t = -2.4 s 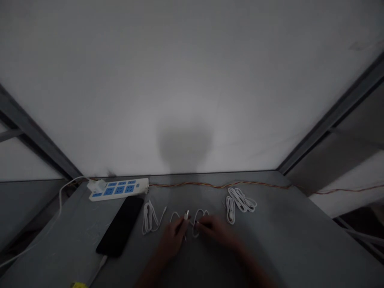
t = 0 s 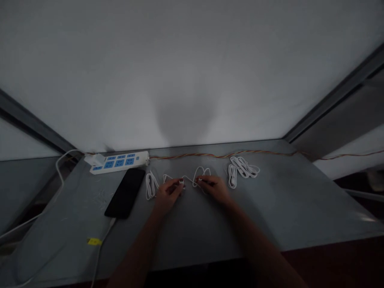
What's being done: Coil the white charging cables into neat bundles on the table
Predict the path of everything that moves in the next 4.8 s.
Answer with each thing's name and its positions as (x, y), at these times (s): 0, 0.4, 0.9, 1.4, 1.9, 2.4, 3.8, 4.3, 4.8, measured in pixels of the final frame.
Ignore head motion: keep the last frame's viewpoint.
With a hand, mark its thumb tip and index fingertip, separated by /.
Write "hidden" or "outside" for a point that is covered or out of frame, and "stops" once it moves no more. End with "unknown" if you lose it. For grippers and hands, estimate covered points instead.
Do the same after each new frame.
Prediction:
white charging cable: (188, 178) (186, 178) (187, 178) (187, 177) (191, 177) (188, 164) (192, 177) (192, 171) (198, 184)
left hand: (183, 184)/(184, 180) (184, 186)/(185, 180) (184, 187)/(186, 182) (183, 187)/(186, 183) (187, 180)/(190, 176) (183, 173)/(187, 171) (172, 169)/(170, 176) (152, 159)/(158, 160) (183, 185)/(174, 172)
right hand: (198, 181)/(194, 179) (198, 182)/(194, 181) (198, 183)/(194, 182) (199, 181)/(194, 181) (199, 176)/(195, 176) (197, 169)/(193, 171) (209, 171)/(212, 177) (226, 151)/(214, 160) (211, 160)/(211, 160)

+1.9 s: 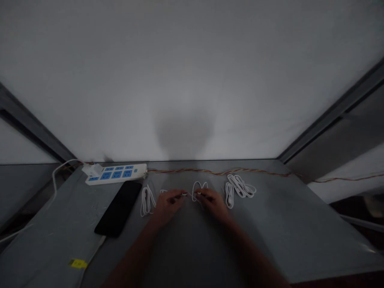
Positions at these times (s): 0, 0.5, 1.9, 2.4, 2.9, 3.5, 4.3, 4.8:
white charging cable: (189, 194) (186, 179) (190, 193) (190, 187) (195, 200) (192, 198) (188, 187) (187, 183)
left hand: (184, 196)/(187, 192) (181, 188)/(184, 187) (169, 184)/(167, 191) (151, 172)/(156, 174) (180, 201)/(172, 187) (186, 198)/(185, 199) (168, 179)/(166, 183) (168, 178)/(160, 185)
right hand: (197, 193)/(193, 192) (195, 185)/(190, 187) (207, 187)/(210, 193) (223, 168)/(212, 176) (208, 177)/(208, 176) (204, 204)/(195, 191) (207, 176)/(206, 176) (217, 169)/(209, 177)

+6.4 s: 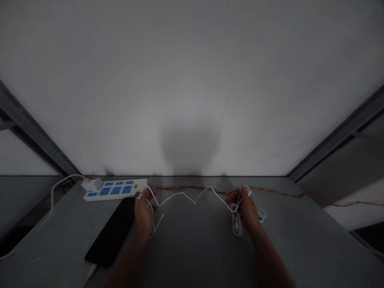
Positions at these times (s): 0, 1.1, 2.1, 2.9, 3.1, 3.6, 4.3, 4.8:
white charging cable: (194, 202) (197, 209) (190, 212) (189, 210) (190, 211) (190, 217) (193, 230) (192, 217)
left hand: (148, 190)/(152, 189) (185, 210)/(185, 200) (189, 204)/(186, 201) (192, 221)/(193, 198) (190, 219)/(192, 198) (197, 221)/(198, 215) (199, 222)/(197, 234) (195, 214)/(199, 222)
right hand: (242, 184)/(233, 196) (209, 211)/(204, 198) (189, 202)/(185, 215) (194, 204)/(189, 202) (194, 207)/(191, 199) (193, 206)/(193, 207) (192, 209)/(194, 219) (213, 193)/(211, 192)

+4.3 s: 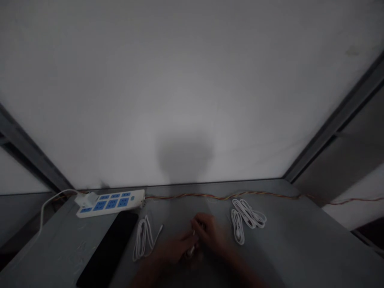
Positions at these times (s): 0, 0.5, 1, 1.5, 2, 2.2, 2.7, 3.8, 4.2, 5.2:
white charging cable: (194, 242) (192, 228) (192, 220) (190, 215) (194, 218) (193, 218) (193, 218) (195, 220) (195, 221) (193, 234)
left hand: (199, 232)/(198, 245) (195, 224)/(200, 233) (194, 221)/(195, 229) (191, 216)/(197, 220) (195, 220)/(201, 219) (193, 219)/(200, 216) (191, 221)/(196, 217) (192, 228)/(196, 215) (193, 224)/(197, 218) (194, 231)/(200, 229)
right hand: (192, 219)/(194, 229) (213, 200)/(210, 200) (212, 204)/(210, 206) (196, 213)/(193, 214) (198, 221)/(195, 222) (194, 220)/(191, 222) (191, 221)/(187, 223) (190, 226)/(188, 230) (191, 225)/(186, 231) (194, 234)/(190, 242)

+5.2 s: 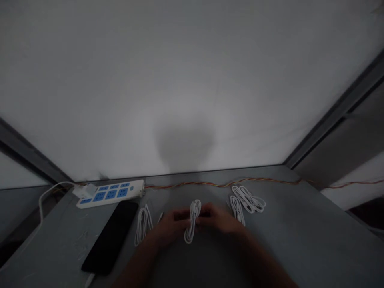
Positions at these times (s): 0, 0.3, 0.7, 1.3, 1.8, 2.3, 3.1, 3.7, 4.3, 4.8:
white charging cable: (193, 221) (192, 225) (192, 233) (193, 220) (189, 214) (190, 215) (187, 212) (184, 212) (184, 216) (184, 219)
left hand: (193, 218)/(200, 215) (195, 221)/(201, 221) (195, 237)/(200, 233) (193, 219)/(197, 214) (189, 211)/(193, 210) (189, 211)/(192, 210) (190, 205)/(191, 203) (188, 207)/(185, 197) (188, 210)/(191, 204) (190, 215)/(193, 212)
right hand: (194, 220)/(190, 229) (194, 224)/(192, 234) (196, 237)/(193, 240) (194, 219)/(194, 223) (194, 212)/(193, 218) (192, 213)/(193, 215) (191, 209)/(190, 211) (189, 209)/(188, 213) (188, 214)/(187, 215) (188, 217)/(186, 218)

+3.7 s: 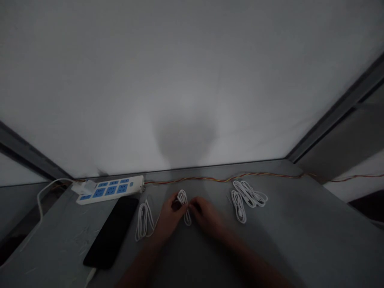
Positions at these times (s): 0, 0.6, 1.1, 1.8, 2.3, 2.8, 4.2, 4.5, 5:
white charging cable: (185, 207) (184, 212) (185, 215) (191, 208) (189, 205) (188, 202) (272, 197) stops
white charging cable: (145, 220) (145, 220) (145, 220) (145, 220) (145, 220) (145, 220) (169, 223) (169, 224) (168, 226)
left hand: (188, 202)/(185, 192) (188, 205)/(192, 200) (190, 210)/(193, 207) (191, 204)/(190, 194) (190, 201)/(186, 191) (194, 204)/(186, 194) (163, 223)/(164, 219) (164, 223)/(166, 219) (166, 223)/(166, 225)
right hand: (190, 204)/(189, 208) (189, 210)/(187, 210) (189, 212)/(187, 213) (193, 202)/(193, 205) (194, 200)/(190, 195) (196, 208)/(190, 200) (192, 221)/(186, 215) (183, 227)/(180, 226) (181, 231)/(177, 232)

